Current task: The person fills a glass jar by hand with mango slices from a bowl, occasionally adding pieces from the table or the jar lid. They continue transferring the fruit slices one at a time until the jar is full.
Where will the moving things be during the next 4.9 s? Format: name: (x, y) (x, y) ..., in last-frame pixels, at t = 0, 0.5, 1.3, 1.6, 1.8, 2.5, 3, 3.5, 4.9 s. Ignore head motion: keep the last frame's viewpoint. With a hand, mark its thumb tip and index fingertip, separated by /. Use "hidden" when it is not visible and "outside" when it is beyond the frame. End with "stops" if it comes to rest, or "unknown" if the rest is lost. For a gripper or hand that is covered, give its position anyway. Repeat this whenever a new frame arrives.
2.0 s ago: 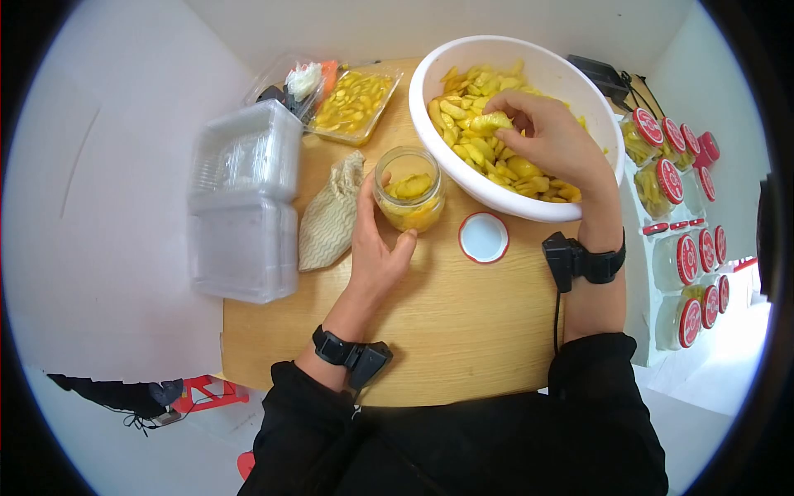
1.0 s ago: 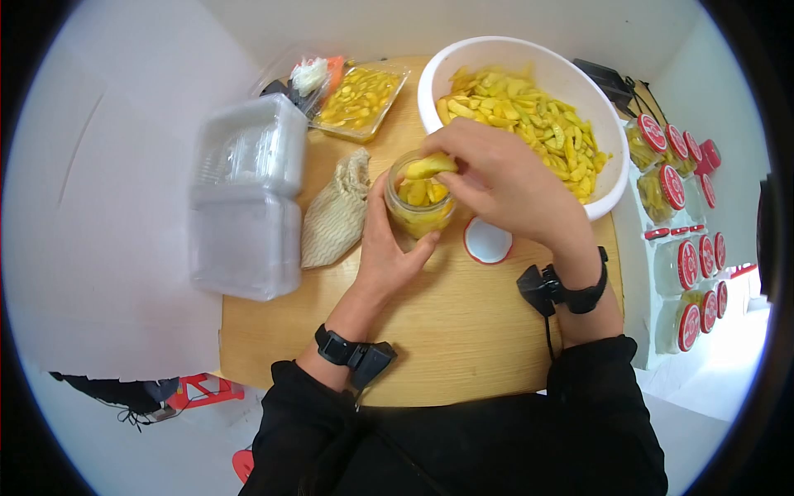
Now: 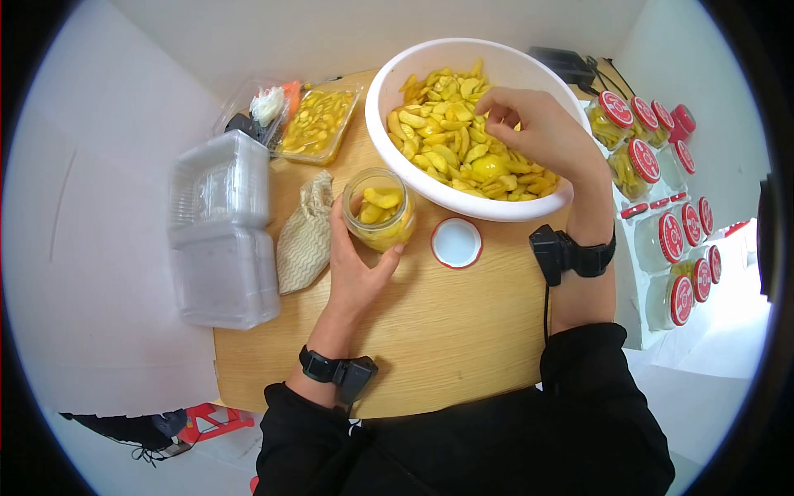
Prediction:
small yellow mango slice: hidden hidden (473, 170) (470, 167) (463, 156) (383, 169) hidden hidden hidden
right hand: (496, 127)/(487, 113) (493, 189)/(489, 168) (484, 189)/(466, 168) (481, 175)/(471, 162) (475, 165)/(462, 155) (396, 175)/(380, 159) (390, 187)/(372, 169) (462, 144)/(456, 131) (453, 130)/(439, 123)

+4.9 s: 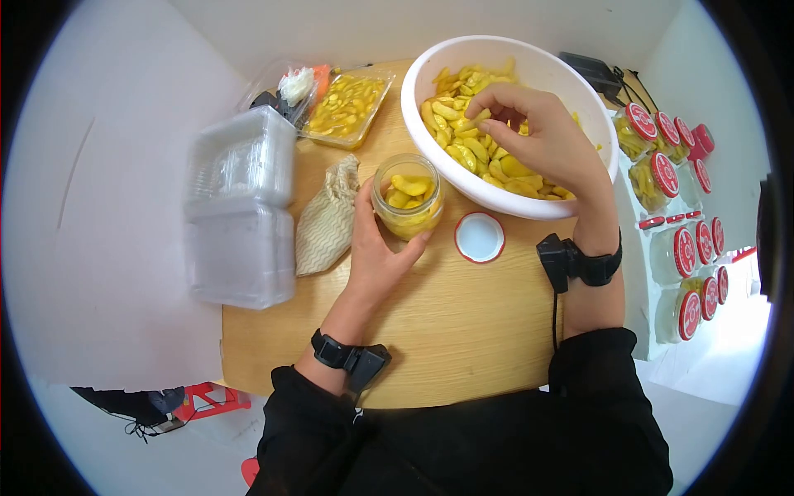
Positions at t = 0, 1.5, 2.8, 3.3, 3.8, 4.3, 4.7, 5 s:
thin greenish-yellow mango slice: hidden hidden hidden (477, 171) (480, 144) (472, 119) (404, 164) (401, 174)
right hand: (490, 124)/(476, 116) (480, 165)/(465, 139) (486, 179)/(466, 160) (489, 181)/(467, 171) (488, 153)/(475, 148) (480, 131)/(466, 119) (420, 170)/(400, 153) (414, 177)/(397, 166)

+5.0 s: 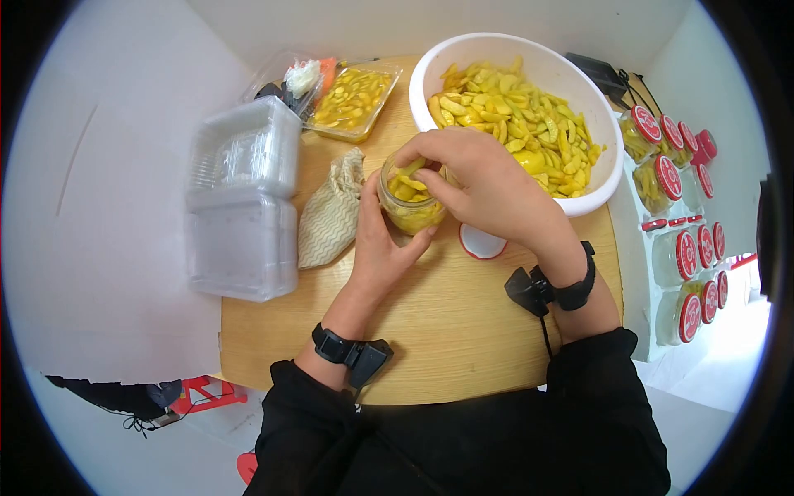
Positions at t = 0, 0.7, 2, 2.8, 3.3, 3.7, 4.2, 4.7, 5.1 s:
thin greenish-yellow mango slice: (409, 167) (428, 147) hidden hidden hidden hidden hidden hidden hidden
curved yellow mango slice: hidden hidden hidden hidden hidden hidden (488, 149) (475, 113) (446, 143)
right hand: (423, 171)/(406, 159) (442, 152)/(428, 137) (482, 163)/(460, 144) (489, 171)/(467, 154) (488, 167)/(470, 153) (494, 151)/(489, 151) (495, 156)/(485, 145) (489, 117)/(484, 107) (467, 150)/(457, 130)

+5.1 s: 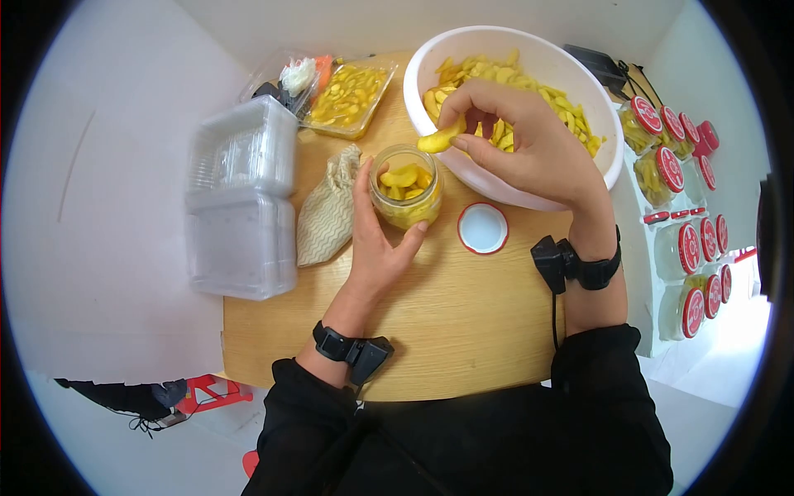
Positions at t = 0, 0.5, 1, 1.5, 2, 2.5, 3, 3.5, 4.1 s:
curved yellow mango slice: (439, 138) (403, 175) (402, 176) (402, 174) hidden hidden hidden hidden hidden
yellow mango wedge: hidden hidden hidden hidden hidden hidden (499, 115) (503, 124) (503, 153)
right hand: (460, 144)/(450, 124) (428, 170)/(408, 152) (502, 108)/(496, 93) (490, 157)/(482, 147) (515, 181)/(513, 174) (493, 168)/(484, 157) (493, 131)/(486, 112) (504, 136)/(492, 116) (501, 165)/(491, 153)

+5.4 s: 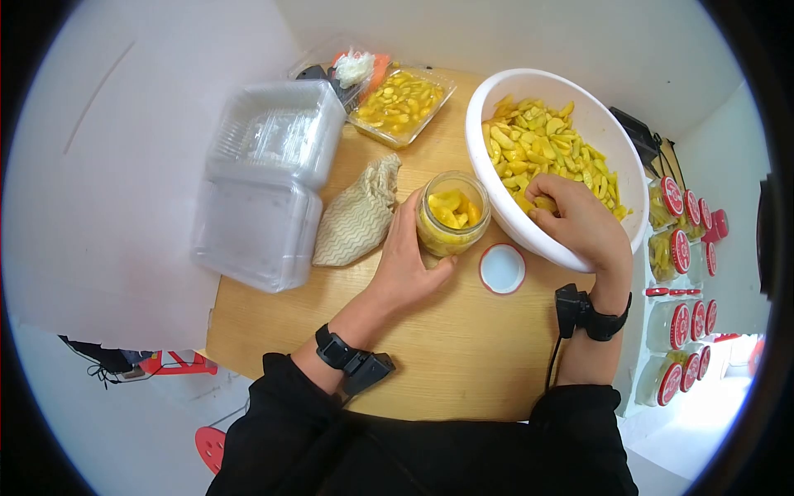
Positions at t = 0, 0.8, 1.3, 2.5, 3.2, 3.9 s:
glass jar: (452, 215) (447, 219) (454, 218) (458, 226) (430, 206) (433, 205)
yellow mango wedge: (545, 202) (558, 174) (563, 188) (505, 282) stops
left hand: (449, 255)/(424, 187) (459, 259)/(420, 187) (435, 252)/(431, 190) (462, 266)/(432, 191) (442, 241)/(401, 175) (445, 241)/(400, 174)
right hand: (538, 213)/(535, 199) (542, 183)/(540, 169) (544, 200)/(543, 179) (507, 212)/(487, 177) (476, 283)/(467, 274) (472, 278)/(465, 262)

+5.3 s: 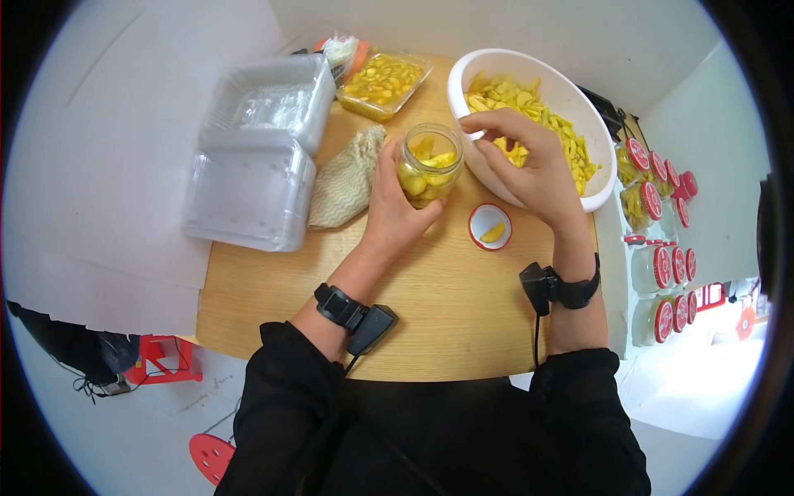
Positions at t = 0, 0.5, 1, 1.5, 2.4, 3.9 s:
yellow mango wedge: (493, 233) (489, 237) (490, 238) (483, 232) (452, 115) hidden
right hand: (481, 145)/(472, 123) (507, 238)/(501, 229) (505, 238)/(501, 228) (497, 235)/(493, 226) (468, 114)/(468, 102) (523, 155)/(514, 142)

